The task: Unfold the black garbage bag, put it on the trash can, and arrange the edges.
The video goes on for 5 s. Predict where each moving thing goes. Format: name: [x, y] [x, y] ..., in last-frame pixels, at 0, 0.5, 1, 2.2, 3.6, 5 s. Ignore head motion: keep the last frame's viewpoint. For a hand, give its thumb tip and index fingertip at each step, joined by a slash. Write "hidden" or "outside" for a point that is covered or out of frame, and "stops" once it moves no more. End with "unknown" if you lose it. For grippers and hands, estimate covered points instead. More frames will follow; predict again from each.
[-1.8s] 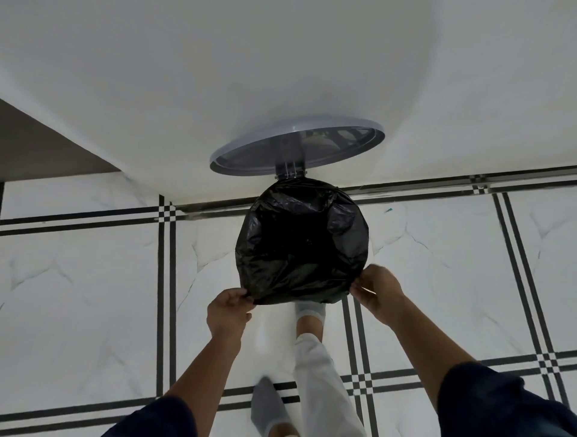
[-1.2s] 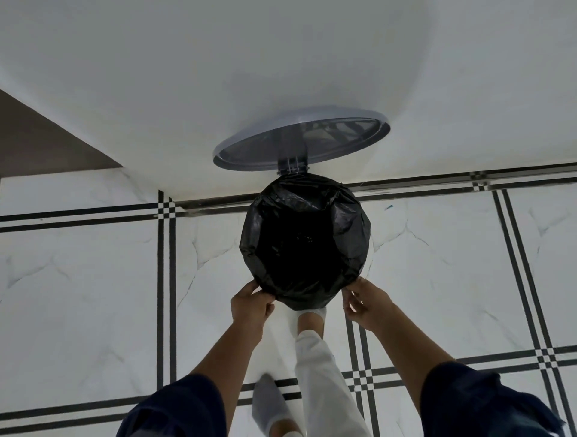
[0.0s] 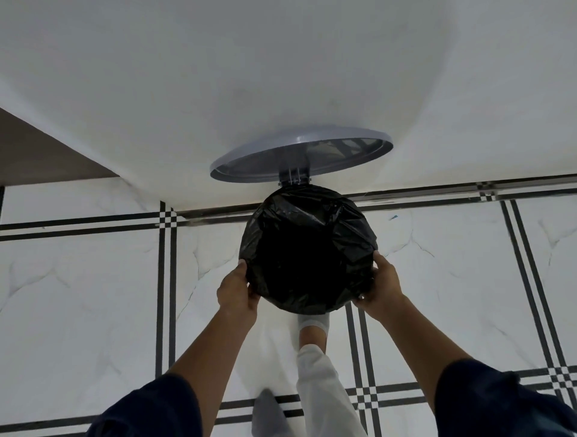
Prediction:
black garbage bag: [307, 250] [309, 250] [308, 249] [319, 251] [308, 249] hidden
left hand: [248, 265]/[251, 266] [247, 235]/[251, 223] [260, 197]/[264, 206] [259, 221]/[250, 205] [263, 198]/[265, 205] unknown
right hand: [367, 253]/[349, 259] [366, 226]/[364, 220] [344, 189]/[343, 205] [302, 249]/[304, 246] [341, 190]/[344, 201] unknown

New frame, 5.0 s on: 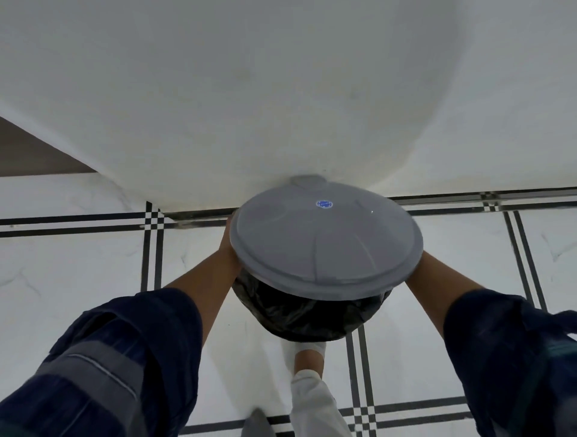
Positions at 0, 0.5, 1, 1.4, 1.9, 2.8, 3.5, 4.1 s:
gray trash can lid: [325, 239] [317, 214] [299, 162] [298, 154] [320, 157] stops

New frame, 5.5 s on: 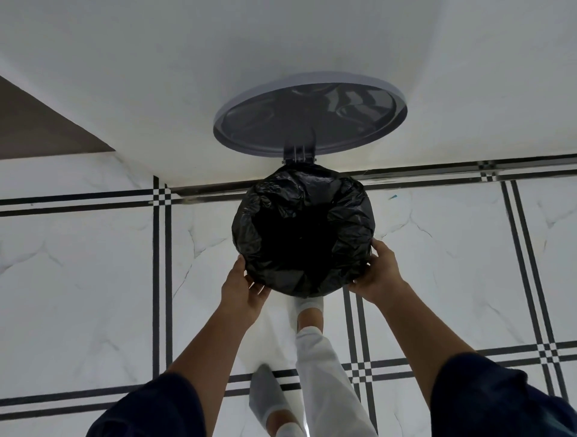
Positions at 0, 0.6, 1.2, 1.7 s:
gray trash can lid: [310, 114] [310, 114] [313, 109] [313, 186]
left hand: [248, 256]/[257, 258] [238, 236]/[250, 242] [288, 121]/[257, 68] [314, 228]/[302, 200]
right hand: [367, 240]/[350, 247] [365, 243]/[348, 241] [365, 124]/[377, 47] [350, 247]/[340, 188]

